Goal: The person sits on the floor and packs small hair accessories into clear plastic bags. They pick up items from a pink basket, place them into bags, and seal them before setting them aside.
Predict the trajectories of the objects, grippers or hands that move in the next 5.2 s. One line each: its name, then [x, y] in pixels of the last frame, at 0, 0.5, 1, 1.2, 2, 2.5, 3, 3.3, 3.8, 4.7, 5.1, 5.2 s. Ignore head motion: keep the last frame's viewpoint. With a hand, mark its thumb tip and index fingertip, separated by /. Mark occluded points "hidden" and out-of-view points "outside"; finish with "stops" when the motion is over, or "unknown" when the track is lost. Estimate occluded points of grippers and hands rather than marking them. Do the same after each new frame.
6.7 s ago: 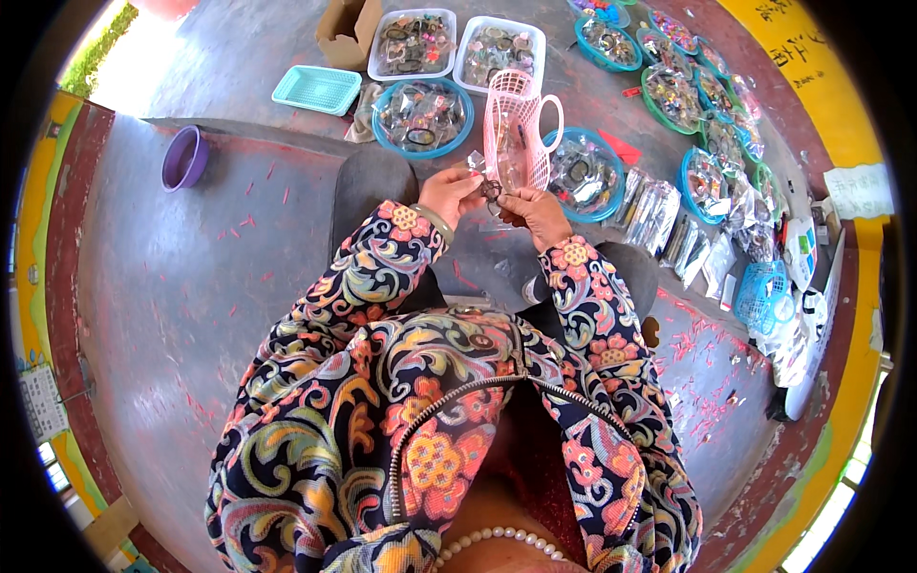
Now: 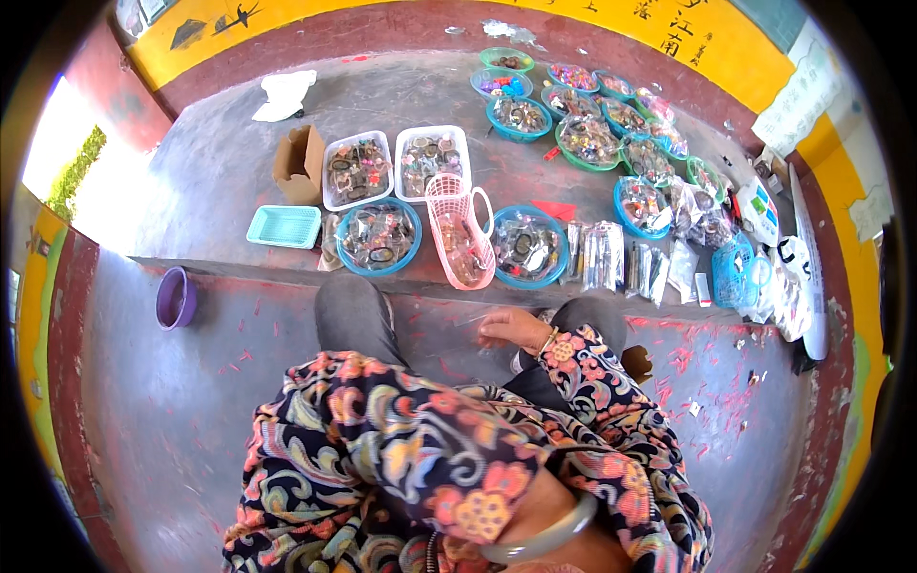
dark hair tie in clear plastic bag: [490, 338] [498, 345] [573, 267] [555, 262] [524, 254] hidden hidden hidden hidden hidden hidden hidden
brownish hair tie in clear plastic bag: hidden hidden hidden hidden [450, 259] [446, 269] [471, 258] [465, 259] [473, 268] [453, 253] stops
left hand: [549, 538]/[552, 530] [545, 543]/[549, 532] [457, 539]/[478, 520] [376, 354]/[403, 356] [445, 250]/[451, 260] [440, 254]/[445, 263] [455, 262]/[456, 270] [460, 274]/[462, 278] [461, 279]/[462, 280] [442, 252]/[448, 254] [447, 255]/[452, 259] [448, 255]/[454, 259]
right hand: [485, 329]/[482, 336] [495, 337]/[493, 345] [569, 258]/[570, 262] [553, 254]/[557, 255] [527, 238]/[531, 238] [551, 229]/[543, 236] [492, 255]/[482, 256] [486, 259]/[479, 254] [485, 261]/[481, 262] [469, 262]/[465, 272] [474, 263]/[472, 268] [476, 262]/[473, 267]

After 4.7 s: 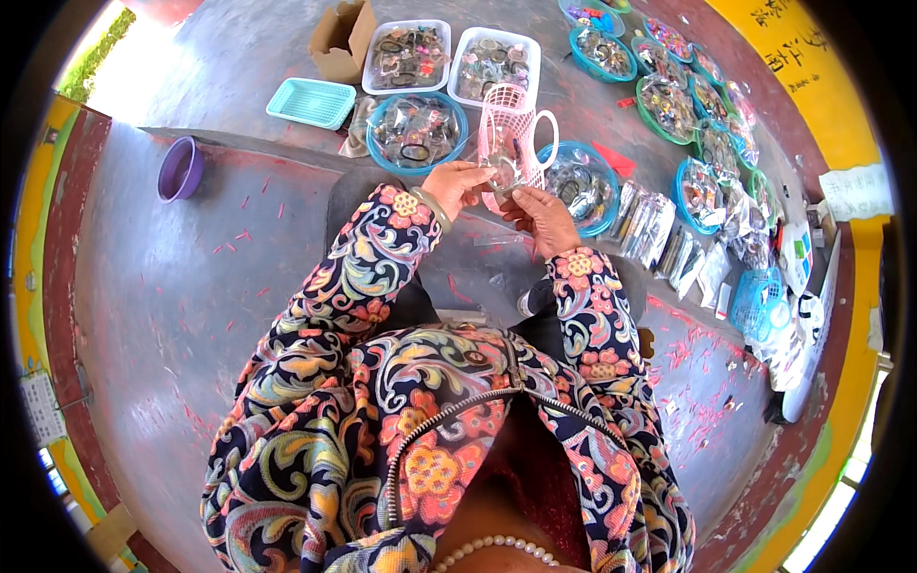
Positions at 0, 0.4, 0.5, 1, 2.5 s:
brownish hair tie in clear plastic bag: [502, 176] [507, 181] [507, 183] [506, 206] [506, 217]
left hand: [490, 172]/[495, 175] [496, 177]/[499, 183] [497, 178]/[501, 183] [507, 203]/[507, 204] [503, 198]/[503, 201]
right hand: [517, 193]/[509, 201] [522, 195]/[519, 200] [525, 195]/[521, 199] [523, 215]/[524, 219] [516, 199]/[515, 202]

